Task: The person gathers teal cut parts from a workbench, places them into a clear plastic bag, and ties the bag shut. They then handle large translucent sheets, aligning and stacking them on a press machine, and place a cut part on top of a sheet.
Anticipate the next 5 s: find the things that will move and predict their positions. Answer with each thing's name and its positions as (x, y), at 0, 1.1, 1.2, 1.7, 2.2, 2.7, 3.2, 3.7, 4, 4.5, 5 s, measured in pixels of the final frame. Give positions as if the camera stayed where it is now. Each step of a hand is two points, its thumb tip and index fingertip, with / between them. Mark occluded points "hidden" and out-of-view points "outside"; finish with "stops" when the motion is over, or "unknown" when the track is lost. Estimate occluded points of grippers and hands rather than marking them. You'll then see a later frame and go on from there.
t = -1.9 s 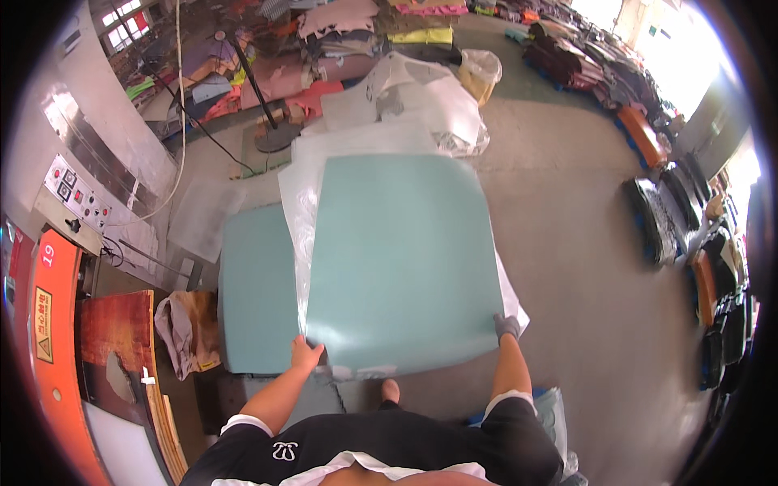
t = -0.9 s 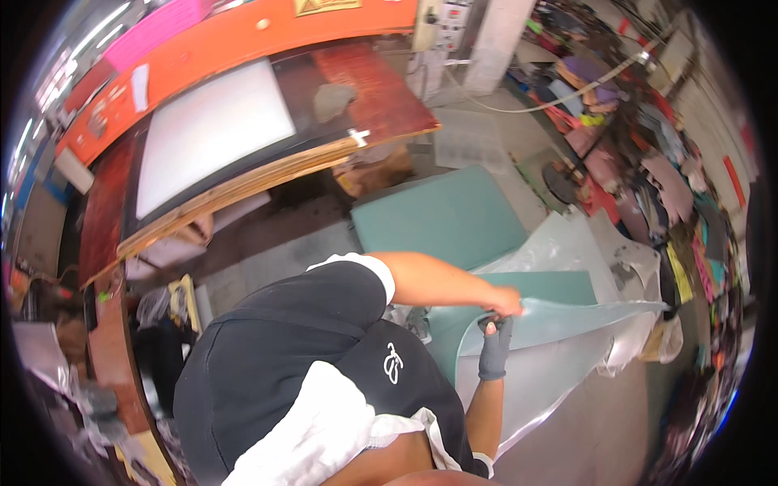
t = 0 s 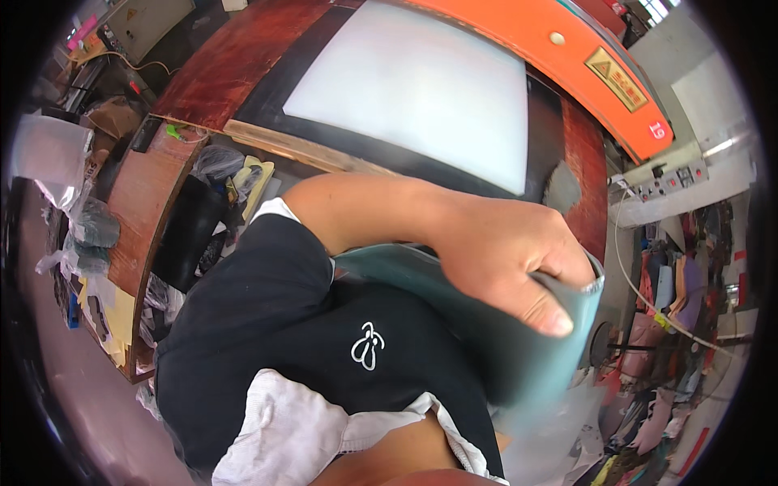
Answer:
large teal sheet with cut-outs: (517, 340) (412, 151) (412, 153) (439, 189) (475, 213) (478, 206) (448, 135) (425, 139) (419, 126) (410, 123) (416, 101)
left hand: (555, 344)/(526, 297) (273, 141)/(301, 145) (267, 112)/(301, 118) (348, 131)/(352, 128) (371, 200)/(385, 210) (422, 100)/(441, 124) (370, 21)/(366, 18) (331, 95)/(328, 89) (307, 111)/(309, 115) (306, 83)/(299, 92) (328, 57)/(318, 64)
right hand: (540, 326)/(527, 316) (547, 210)/(536, 208) (536, 228)/(531, 222) (522, 308)/(521, 300) (538, 270)/(530, 267) (538, 227)/(539, 234) (535, 199)/(536, 202) (524, 213)/(523, 214) (530, 209)/(531, 207) (523, 165)/(519, 167) (525, 130)/(520, 136)

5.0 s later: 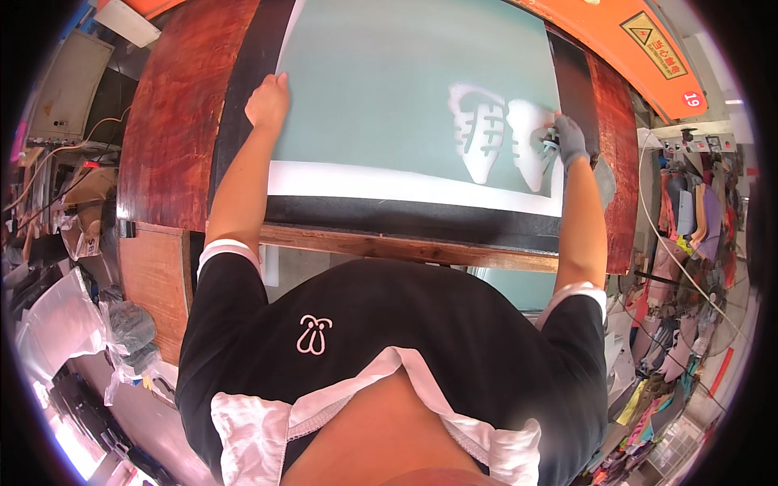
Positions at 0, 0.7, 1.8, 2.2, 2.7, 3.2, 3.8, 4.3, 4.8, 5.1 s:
grey shoe-shaped cutting die: (604, 182) (604, 182) (604, 182) (604, 182) (604, 182) (604, 182) (602, 189) (596, 174) (610, 185) (527, 135)
left hand: (285, 75)/(275, 86) (319, 135)/(300, 109) unknown
right hand: (556, 117)/(550, 123) (553, 161)/(555, 164) (541, 111)/(544, 117) (521, 165)/(543, 140) (535, 161)/(539, 149) (542, 167)/(542, 155) (573, 200)/(587, 195) (580, 177)/(604, 177) (608, 174)/(608, 170) (523, 138)/(533, 116)

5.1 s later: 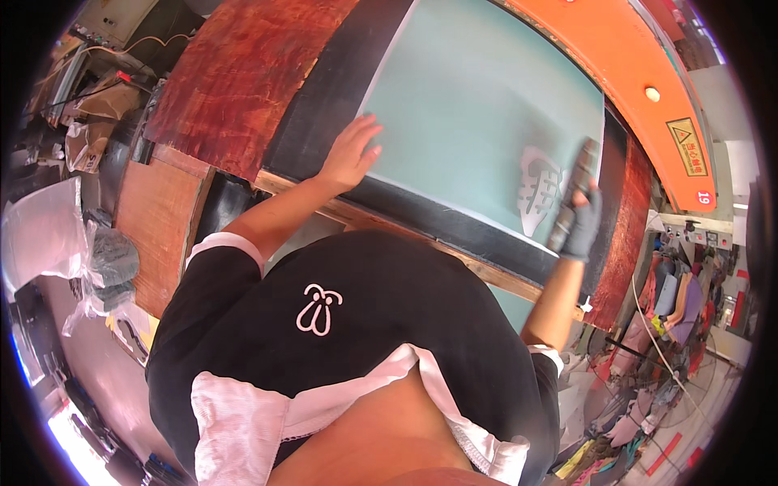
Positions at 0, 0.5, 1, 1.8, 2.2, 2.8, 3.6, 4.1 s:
grey shoe-shaped cutting die: (575, 192) (413, 116) (408, 122) (402, 119) (405, 118) (421, 78) hidden hidden
sliding wooden press table with white cutting board: (481, 122) (481, 122) (481, 122) (481, 122) (481, 122) (478, 115) (509, 64) (516, 70)
left hand: (377, 154)/(377, 130) (361, 153)/(361, 131) (389, 74)/(398, 64) (391, 62)/(401, 59) (395, 61)/(403, 58) (359, 144)/(356, 138) (437, 18)/(429, 18) (426, 8)/(419, 7)
right hand: (577, 194)/(584, 178) (394, 119)/(434, 104) (398, 186)/(428, 142) (387, 183)/(417, 143) (388, 180)/(419, 140) (509, 215)/(512, 222) (643, 97)/(636, 97) (551, 83)/(554, 92)

